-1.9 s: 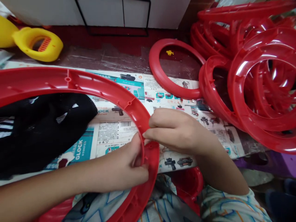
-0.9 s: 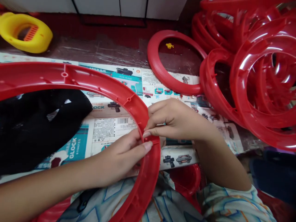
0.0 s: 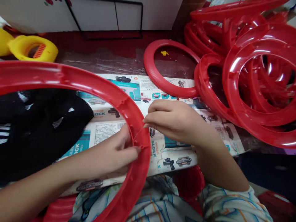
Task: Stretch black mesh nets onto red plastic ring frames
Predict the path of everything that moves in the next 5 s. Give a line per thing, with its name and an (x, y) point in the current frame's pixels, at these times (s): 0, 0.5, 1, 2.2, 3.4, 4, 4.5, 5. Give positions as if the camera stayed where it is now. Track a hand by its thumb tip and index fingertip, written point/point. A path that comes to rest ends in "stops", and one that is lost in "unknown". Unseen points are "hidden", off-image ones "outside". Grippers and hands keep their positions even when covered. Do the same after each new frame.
right hand: (149, 120)/(147, 125) (144, 129)/(145, 133) (145, 131)/(144, 135) (144, 133)/(148, 134) (149, 131)/(149, 137) (150, 134)/(152, 141) (145, 133)/(150, 136) (147, 128)/(151, 132)

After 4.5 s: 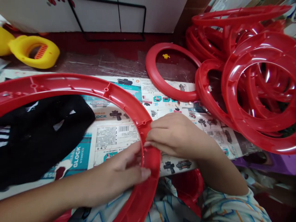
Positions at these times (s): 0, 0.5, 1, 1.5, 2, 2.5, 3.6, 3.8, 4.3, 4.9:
red plastic ring frame: (120, 98) (114, 100) (118, 100) (119, 100) (122, 101) (120, 106) (111, 99) (109, 97) (110, 97) (117, 103)
left hand: (154, 167)/(161, 147) (142, 162)/(149, 140) (141, 173)/(151, 142) (143, 179)/(155, 154) (153, 157)/(155, 155) (151, 155)/(147, 143) (145, 165)/(147, 140) (144, 162)/(147, 141) (142, 167)/(147, 143) (144, 172)/(150, 143)
right hand: (147, 137)/(151, 140) (149, 133)/(152, 137) (146, 141)/(148, 146) (148, 140)/(146, 150) (146, 140)/(146, 146) (142, 141)/(144, 145) (146, 143)/(157, 156) (147, 146)/(152, 154) (146, 138)/(143, 143) (141, 139)/(146, 140)

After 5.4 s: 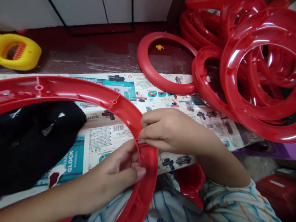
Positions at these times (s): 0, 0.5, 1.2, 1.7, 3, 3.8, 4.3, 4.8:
red plastic ring frame: (117, 103) (111, 106) (110, 104) (110, 104) (109, 100) (106, 100) (111, 101) (109, 102)
left hand: (153, 166)/(156, 146) (140, 159)/(140, 137) (144, 142)/(141, 130) (144, 154)/(149, 140) (138, 164)/(147, 149) (144, 141)/(140, 132) (144, 158)/(145, 148) unknown
right hand: (144, 134)/(146, 140) (139, 131)/(144, 133) (133, 133)/(145, 134) (137, 133)/(135, 140) (138, 131)/(139, 138) (136, 134)/(142, 138) (137, 125)/(143, 132) (135, 125)/(144, 126)

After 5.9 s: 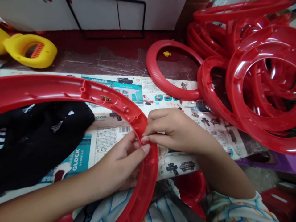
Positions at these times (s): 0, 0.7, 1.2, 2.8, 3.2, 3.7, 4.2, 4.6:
red plastic ring frame: (119, 102) (121, 103) (119, 104) (119, 102) (117, 105) (117, 105) (116, 106) (113, 101)
left hand: (152, 141)/(151, 139) (152, 144)/(150, 135) (150, 156)/(152, 149) unknown
right hand: (147, 132)/(144, 141) (144, 136)/(148, 140) (148, 129)/(146, 138) (144, 126)/(149, 132) (144, 139)/(147, 145) (142, 133)/(144, 136) (142, 135)/(139, 137) (148, 132)/(139, 132)

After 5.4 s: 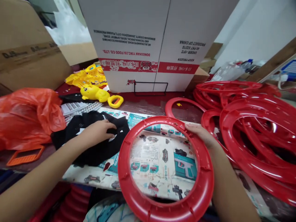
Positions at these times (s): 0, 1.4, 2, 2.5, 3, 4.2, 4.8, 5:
red plastic ring frame: (166, 168) (150, 180) (142, 165) (150, 158) (150, 158) (142, 158) stops
black mesh net with white logo: (99, 141) (158, 169) (176, 156) (159, 166) (144, 156) (143, 147) stops
left hand: (115, 132)/(116, 129) (155, 138)/(156, 141) (141, 133)/(141, 134) unknown
right hand: (183, 125)/(181, 129) (172, 153)/(166, 146) (179, 141)/(176, 137) (171, 180)/(161, 178) (152, 140)/(154, 140) (154, 127)/(157, 131) stops

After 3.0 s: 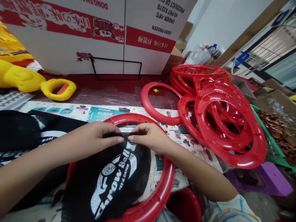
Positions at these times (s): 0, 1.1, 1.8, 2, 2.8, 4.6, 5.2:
red plastic ring frame: (120, 173) (115, 167) (114, 167) (112, 168) (111, 165) (111, 166) (113, 163)
black mesh net with white logo: (112, 176) (113, 152) (112, 152) (112, 153) (113, 151) (119, 152) (121, 151)
left hand: (122, 138)/(120, 138) (123, 118)/(120, 123) (122, 118)/(118, 123) (120, 119)/(119, 122) (124, 121)/(131, 120) (125, 127)/(129, 122) (129, 133)/(136, 122)
right hand: (127, 139)/(130, 138) (130, 119)/(133, 123) (129, 119)/(134, 122) (130, 120)/(133, 124) (134, 118)/(136, 126) (138, 127)/(138, 129) (144, 123)/(143, 128)

